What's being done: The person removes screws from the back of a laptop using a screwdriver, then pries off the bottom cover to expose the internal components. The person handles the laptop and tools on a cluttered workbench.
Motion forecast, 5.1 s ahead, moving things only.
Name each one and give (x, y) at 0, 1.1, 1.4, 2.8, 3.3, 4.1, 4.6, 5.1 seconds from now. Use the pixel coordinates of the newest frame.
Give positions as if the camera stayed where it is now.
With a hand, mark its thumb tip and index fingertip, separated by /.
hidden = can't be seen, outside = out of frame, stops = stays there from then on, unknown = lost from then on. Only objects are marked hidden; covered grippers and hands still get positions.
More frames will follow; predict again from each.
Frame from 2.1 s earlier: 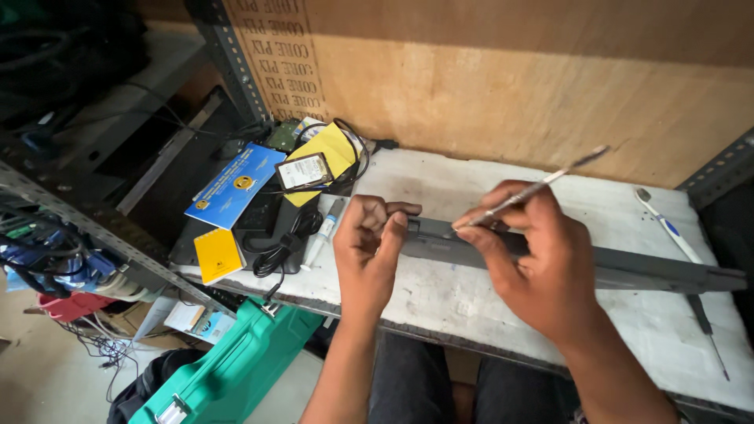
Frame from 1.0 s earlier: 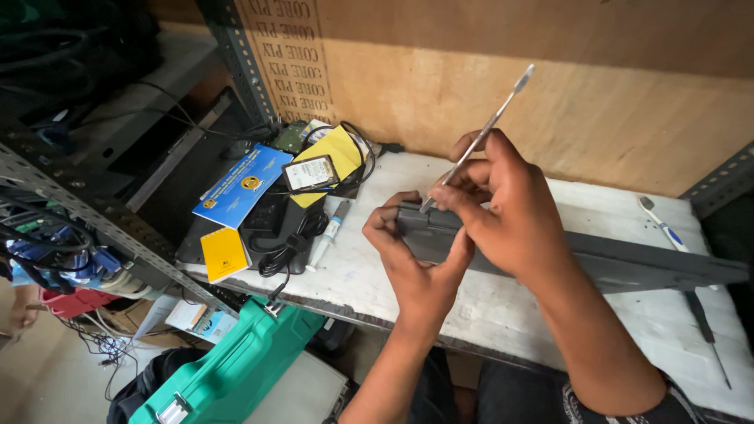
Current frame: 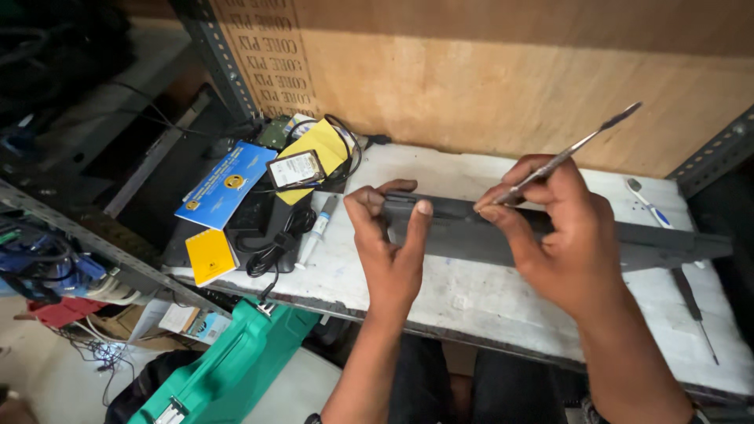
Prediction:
gray laptop body: (536, 219) (516, 211) (537, 210) (513, 204) (519, 201) (519, 206) (518, 217) (517, 222)
gray laptop bottom cover: (507, 241) (522, 244) (534, 246) (508, 244) (511, 241) (515, 246) (515, 252) (515, 255)
metal pry tool: (560, 159) (594, 155) (647, 165) (715, 224) outside outside outside (739, 166)
left hand: (426, 206)/(387, 205) (425, 196)/(386, 200) (422, 193)/(384, 196) (420, 184)/(383, 193) (420, 182)/(385, 186) (417, 186)/(380, 196) (411, 198)/(377, 199) (412, 203)/(376, 209)
right hand: (484, 208)/(512, 178) (521, 203)/(546, 180) (574, 208)/(605, 183) (688, 245)/(716, 239) (719, 223)/outside (728, 221)/outside (736, 228)/outside (702, 228)/(698, 201)

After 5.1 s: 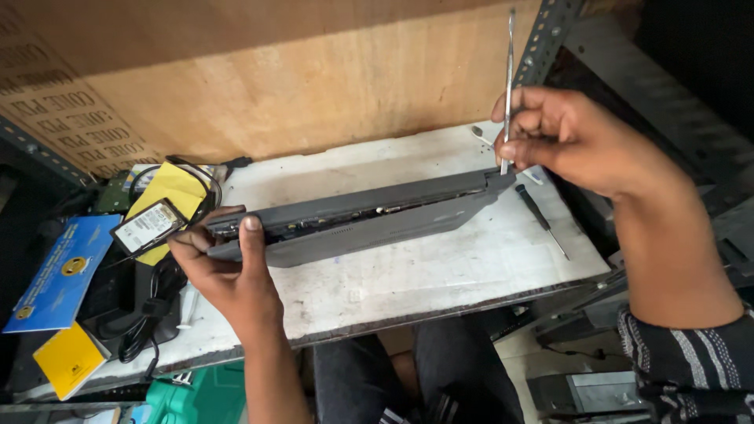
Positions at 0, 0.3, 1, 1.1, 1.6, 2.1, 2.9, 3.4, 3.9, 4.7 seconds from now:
gray laptop body: (365, 201) (363, 191) (366, 173) (365, 167) (352, 126) (379, 224) (379, 238) stops
gray laptop bottom cover: (371, 233) (369, 228) (369, 220) (370, 216) (368, 187) (380, 224) (380, 233) (379, 212) (369, 151) (371, 116)
metal pry tool: (509, 94) (577, 99) (580, 110) (542, 130) (497, 125) (473, 165) (501, 187) (518, 157) (487, 77) (497, 120)
left hand: (252, 221)/(213, 241) (250, 210)/(214, 224) (242, 194)/(222, 216) (236, 201)/(219, 203) (238, 201)/(228, 171) (268, 192)/(283, 192) (276, 214)/(286, 198) (266, 195)/(258, 170) (238, 150)/(254, 137) (239, 137)/(234, 132)
right hand: (504, 154)/(495, 133) (513, 160)/(526, 135) (549, 130)/(551, 138) (518, 151)/(522, 143) (476, 163)/(472, 149) (470, 193)/(470, 193) (467, 211)/(491, 218) (476, 195)/(501, 200) (471, 113)/(478, 116) (487, 112)/(493, 103)

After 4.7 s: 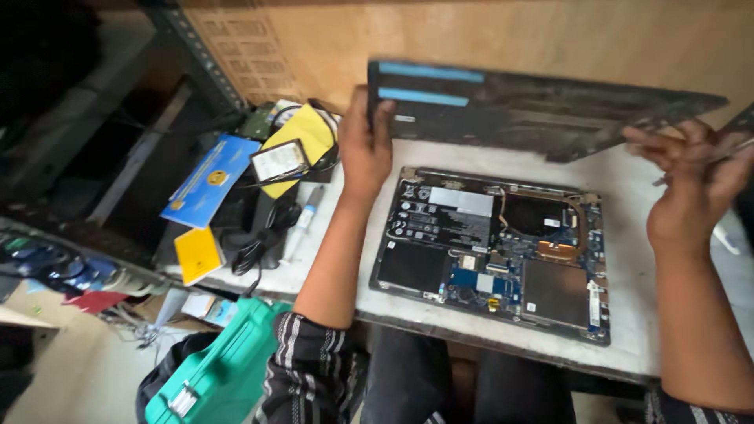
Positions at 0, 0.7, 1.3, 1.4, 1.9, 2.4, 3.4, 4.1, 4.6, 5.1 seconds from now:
gray laptop bottom cover: (536, 112) (154, 134) (151, 129) (163, 141) (222, 154) stops
metal pry tool: (713, 159) (676, 148) (639, 165) (625, 164) (622, 185) (639, 212) (606, 232) stops
left hand: (386, 102)/(383, 96) (117, 198)/(89, 201) (146, 193)/(79, 206) (175, 186)/(112, 187) (343, 147)/(337, 133) (407, 164)/(408, 162) (476, 276)/(498, 268) (396, 245)/(416, 181) (402, 232)/(418, 187) (414, 229)/(427, 204)
right hand: (700, 144)/(711, 132) (614, 152)/(636, 147) (609, 160)/(616, 164) (608, 165)/(610, 170) (602, 191)/(609, 191) (640, 250)/(662, 244) (607, 228)/(637, 221) (573, 225)/(585, 211) (578, 224)/(588, 211) (593, 206)/(594, 198)

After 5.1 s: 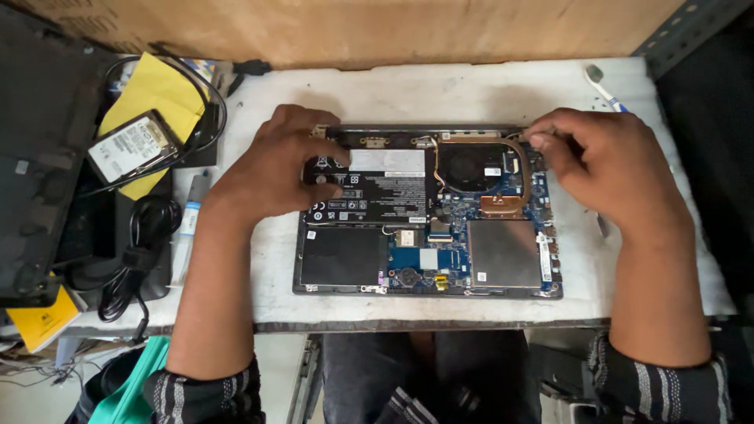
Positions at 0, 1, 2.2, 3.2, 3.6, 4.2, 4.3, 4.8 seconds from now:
left hand: (334, 201)/(344, 167) (323, 157)/(329, 133) (298, 216)/(311, 137) (422, 235)/(434, 226) (431, 234)/(435, 225) (430, 237)/(426, 227) (430, 237)/(426, 227) (426, 234)/(432, 221)
right hand: (534, 140)/(533, 131) (441, 226)/(446, 219) (441, 222)/(435, 219) (513, 105)/(516, 107) (490, 124)/(502, 111) (480, 134)/(499, 112) (479, 136)/(500, 113) (474, 138)/(495, 113)

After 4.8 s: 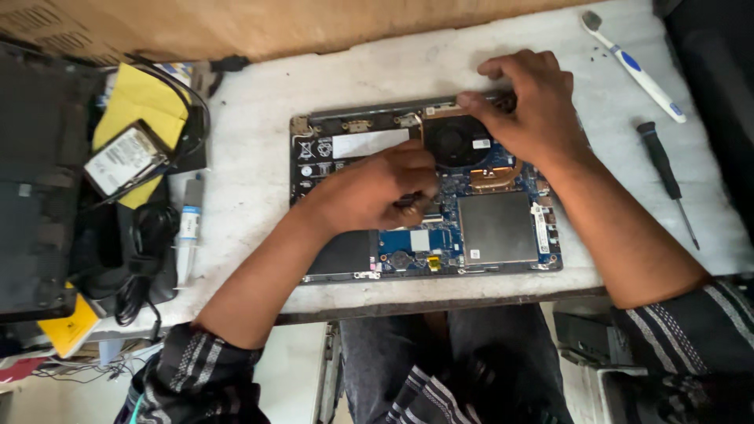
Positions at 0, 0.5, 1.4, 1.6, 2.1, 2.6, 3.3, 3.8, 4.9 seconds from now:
left hand: (419, 212)/(422, 198) (415, 208)/(430, 192) (404, 201)/(419, 197) (410, 203)/(421, 192) (420, 197)/(423, 182) (324, 95)/(318, 85) (327, 104)/(324, 102) (291, 85)/(282, 120) (298, 102)/(295, 111)
right hand: (464, 105)/(485, 75) (494, 72)/(499, 70) (508, 65)/(503, 67) (506, 66)/(501, 70) (499, 80)/(495, 78) (488, 96)/(492, 90) (510, 130)/(510, 100) (521, 102)/(506, 99) outside

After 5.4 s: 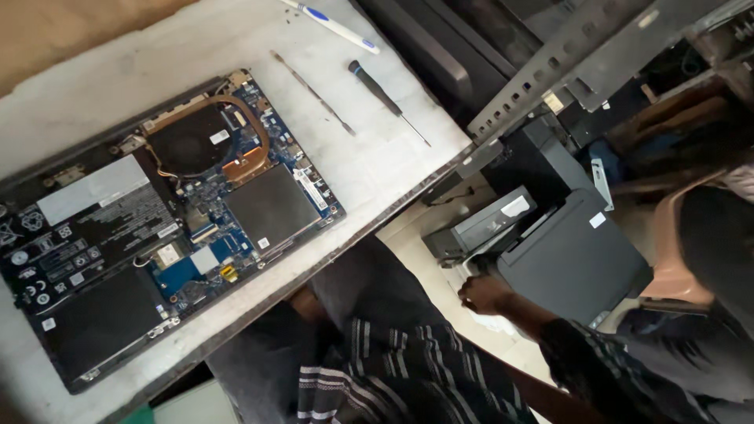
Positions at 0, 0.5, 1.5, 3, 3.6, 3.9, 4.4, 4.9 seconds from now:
black charger cable with plug: hidden hidden hidden (424, 149) (278, 79) (279, 71) (334, 151) (337, 141)
right hand: (464, 305)/(465, 298) (506, 179)/(504, 160) unknown

